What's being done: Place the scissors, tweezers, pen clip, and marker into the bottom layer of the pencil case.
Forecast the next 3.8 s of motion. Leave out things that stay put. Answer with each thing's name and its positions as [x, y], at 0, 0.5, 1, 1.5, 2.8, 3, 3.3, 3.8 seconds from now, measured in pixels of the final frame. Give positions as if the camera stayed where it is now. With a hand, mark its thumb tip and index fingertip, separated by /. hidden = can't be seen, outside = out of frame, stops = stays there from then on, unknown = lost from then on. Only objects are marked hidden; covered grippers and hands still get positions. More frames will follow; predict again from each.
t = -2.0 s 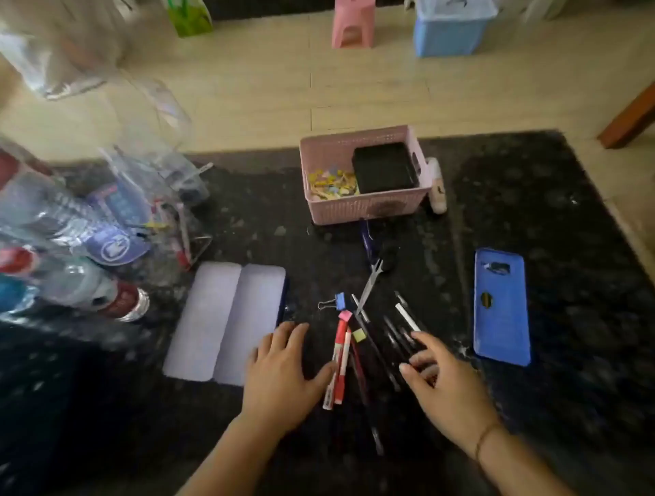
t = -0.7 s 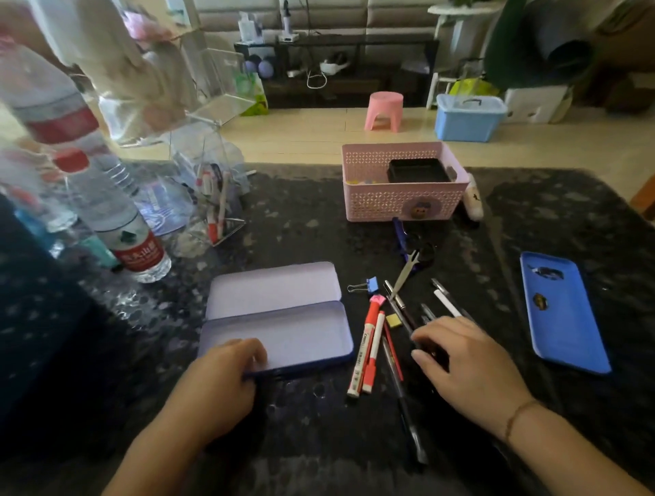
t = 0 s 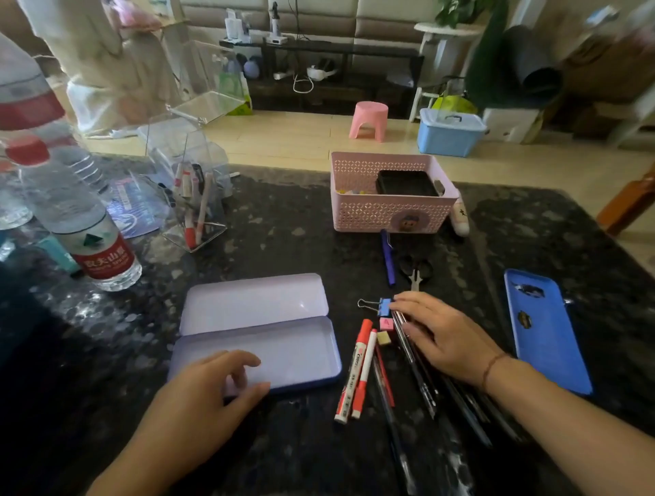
lavender hinged pencil case: [256, 332] [256, 336] [241, 330] [241, 337] [259, 327] stops
black-handled scissors: [414, 276] [411, 263] [241, 364] [221, 374] [239, 365] stops
dark blue fountain pen: [388, 257] [388, 257] [388, 257] [388, 257] [391, 258] [389, 260] [330, 289] [250, 340]
left hand: [268, 389]/[265, 368] [179, 362]/[176, 354] [172, 343]/[182, 342] [209, 367]/[193, 332] [228, 369]/[220, 324] [222, 362]/[215, 322] [209, 344]/[211, 322] [224, 355]/[227, 338]
right hand: [404, 324]/[390, 305] [411, 275]/[420, 294] [266, 349]/[257, 346] [280, 360]/[274, 358] [390, 260]/[387, 245] [400, 262]/[387, 251] [322, 302]/[325, 275] [290, 347]/[287, 329]

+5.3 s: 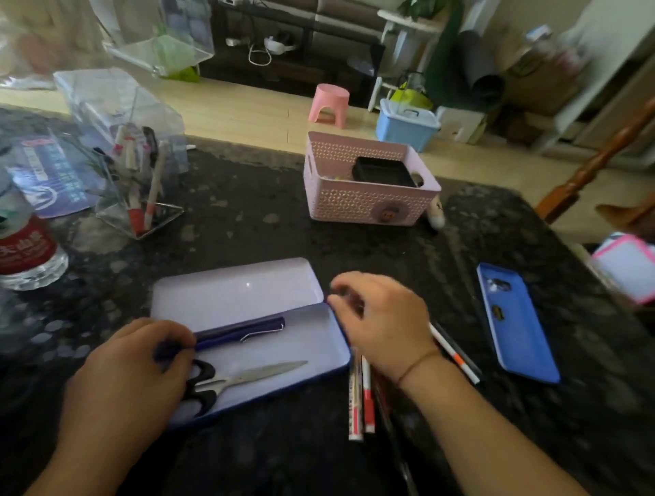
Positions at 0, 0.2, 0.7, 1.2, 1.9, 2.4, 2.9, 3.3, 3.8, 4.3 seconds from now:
blue binder clip: [368, 304] [368, 304] [365, 273] [319, 329] [304, 334] stops
thick red whiteboard marker: [355, 391] [355, 391] [355, 391] [355, 391] [355, 391] [304, 385] [237, 393] [232, 404] [296, 421] [296, 421]
thin red and white marker: [367, 389] [367, 389] [367, 389] [367, 389] [367, 389] [367, 389] [367, 389] [367, 389] [365, 368] [278, 388]
left hand: [190, 357]/[194, 335] [210, 365]/[203, 346] [213, 360]/[199, 357] [209, 361]/[199, 361] [156, 358]/[167, 349] [195, 367]/[180, 354] [182, 366]/[174, 352] [191, 378]/[183, 342] [195, 447]/[187, 304] [237, 448]/[232, 317]
right hand: [334, 300]/[333, 288] [406, 309]/[405, 301] [360, 284]/[363, 262] [309, 338]/[325, 324] [380, 404]/[360, 399] [314, 366]/[299, 364] [239, 412]/[241, 385] [242, 424]/[242, 384] [367, 385]/[372, 376] [314, 376]/[294, 377]

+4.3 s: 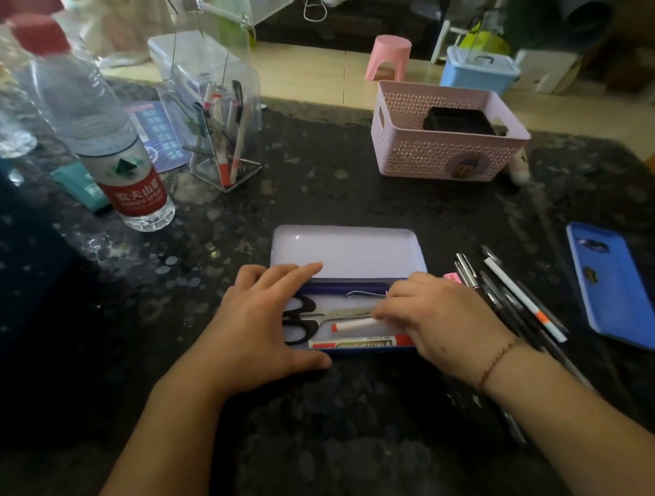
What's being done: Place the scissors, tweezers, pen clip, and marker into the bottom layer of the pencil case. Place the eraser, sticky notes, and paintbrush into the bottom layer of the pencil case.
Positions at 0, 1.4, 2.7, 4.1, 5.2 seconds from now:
thin red and white marker: [363, 323] [384, 345] stops
small yellow eraser: [460, 292] [460, 292] [452, 347] [452, 355] [452, 355]
left hand: [331, 367]/[320, 258] [344, 386]/[345, 278] [361, 372]/[366, 336] [384, 359]/[384, 331] [366, 343]/[385, 334]
right hand: [394, 318]/[374, 318] [534, 323]/[529, 316] [440, 329]/[434, 324] [458, 274]/[452, 268] [440, 333]/[436, 335]

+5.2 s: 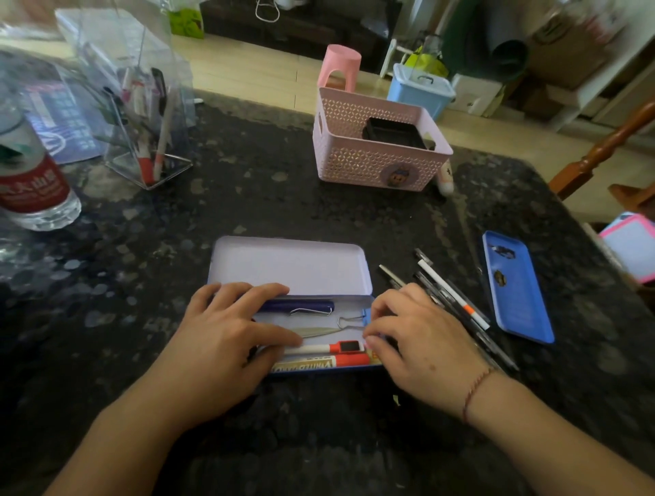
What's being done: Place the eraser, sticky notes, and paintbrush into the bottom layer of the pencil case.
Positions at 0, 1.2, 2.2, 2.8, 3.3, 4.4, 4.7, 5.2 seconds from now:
dark brown pen with silver cap: [397, 280] [382, 281] [289, 314] [299, 324] [292, 304] [286, 307] [281, 308] [300, 297]
left hand: [288, 348]/[309, 338] [262, 338]/[259, 310] [257, 323]/[261, 308] [260, 318]/[266, 312] [287, 303]/[293, 298] [284, 311]/[291, 300] [284, 314]/[290, 299] [301, 306]/[311, 295]
right hand: [363, 335]/[361, 336] [402, 268]/[400, 279] [320, 311]/[321, 312] [315, 325]/[320, 320] [313, 308]/[316, 297] [329, 308]/[323, 321] [317, 306]/[308, 310] [279, 315]/[276, 315]

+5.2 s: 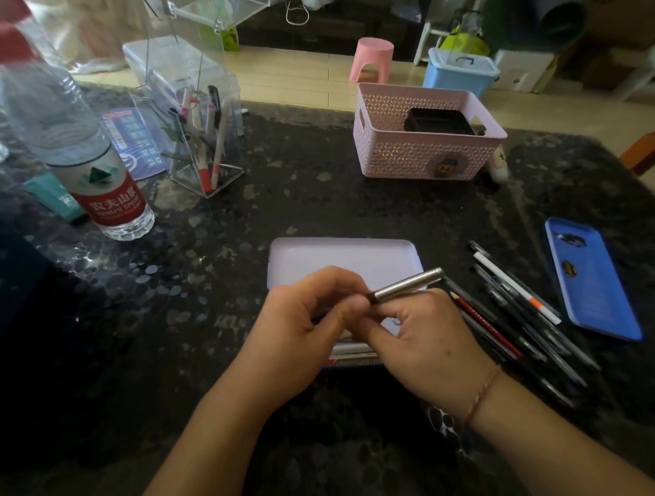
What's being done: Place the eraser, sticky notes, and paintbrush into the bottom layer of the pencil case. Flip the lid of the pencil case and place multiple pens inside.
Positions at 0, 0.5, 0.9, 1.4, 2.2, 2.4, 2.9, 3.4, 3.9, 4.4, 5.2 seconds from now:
lavender hinged pencil case: [346, 291] [346, 291] [346, 291] [346, 291] [361, 301] [380, 300] [373, 295] stops
dark brown pen with silver cap: [377, 296] [369, 314] [393, 316] [397, 317] [413, 316] [413, 316] [413, 316] [413, 316] [413, 316] [413, 316] hidden
blue printed pencil case tray: [592, 277] [592, 277] [592, 277] [592, 277] [584, 267] [586, 268] [387, 324] [387, 319] [350, 268] [389, 272] [382, 328]
left hand: [364, 304]/[373, 293] [347, 315]/[354, 301] [354, 320]/[361, 312] [324, 326]/[334, 318] [336, 389]/[337, 263] [356, 385]/[352, 257] [337, 395]/[324, 262] [333, 371]/[326, 258] [341, 287]/[354, 274] [350, 328]/[315, 228] [350, 370]/[331, 274]
right hand: [343, 313]/[338, 313] [407, 322]/[408, 313] [391, 327]/[388, 319] [394, 315]/[395, 318] [543, 284]/[613, 268] [555, 284]/[621, 263] [425, 371]/[404, 270] [423, 366]/[406, 271] [402, 187]/[446, 116] [459, 255]/[466, 257] [462, 320]/[462, 307]

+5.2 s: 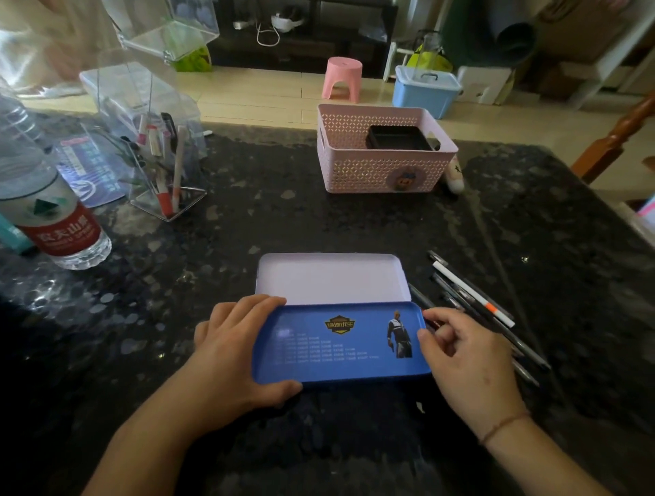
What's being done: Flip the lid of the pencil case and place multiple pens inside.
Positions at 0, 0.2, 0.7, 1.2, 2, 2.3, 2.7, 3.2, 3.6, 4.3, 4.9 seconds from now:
clear gel pen with black grip: [479, 312] [479, 312] [479, 312] [453, 288] [314, 325] [308, 313] [312, 312] [292, 314] stops
clear gel pen with black grip: [470, 283] [470, 283] [470, 283] [470, 283] [470, 283] [470, 283] [470, 283] [421, 252] [313, 326] [314, 328] [319, 321]
white pen with orange band: [473, 294] [473, 294] [473, 294] [473, 294] [473, 294] [473, 294] [473, 294] [442, 293] [438, 285] stops
left hand: [305, 388]/[288, 292] [309, 396]/[282, 281] [334, 387]/[311, 296] [302, 399]/[286, 286] [284, 340]/[290, 298] [275, 321]/[279, 307] [275, 320]/[276, 304] [261, 317]/[261, 285] [261, 317]/[265, 301] [280, 327]/[273, 321] [321, 372]/[302, 284]
right hand: [418, 329]/[417, 317] [405, 328]/[413, 311] [321, 357]/[330, 294] [454, 300]/[458, 295] [341, 322]/[358, 323] [333, 307]/[351, 300] [485, 289]/[483, 286] [451, 270]/[446, 273] [343, 330]/[344, 323] [341, 326]/[345, 318] [411, 299]/[412, 279]

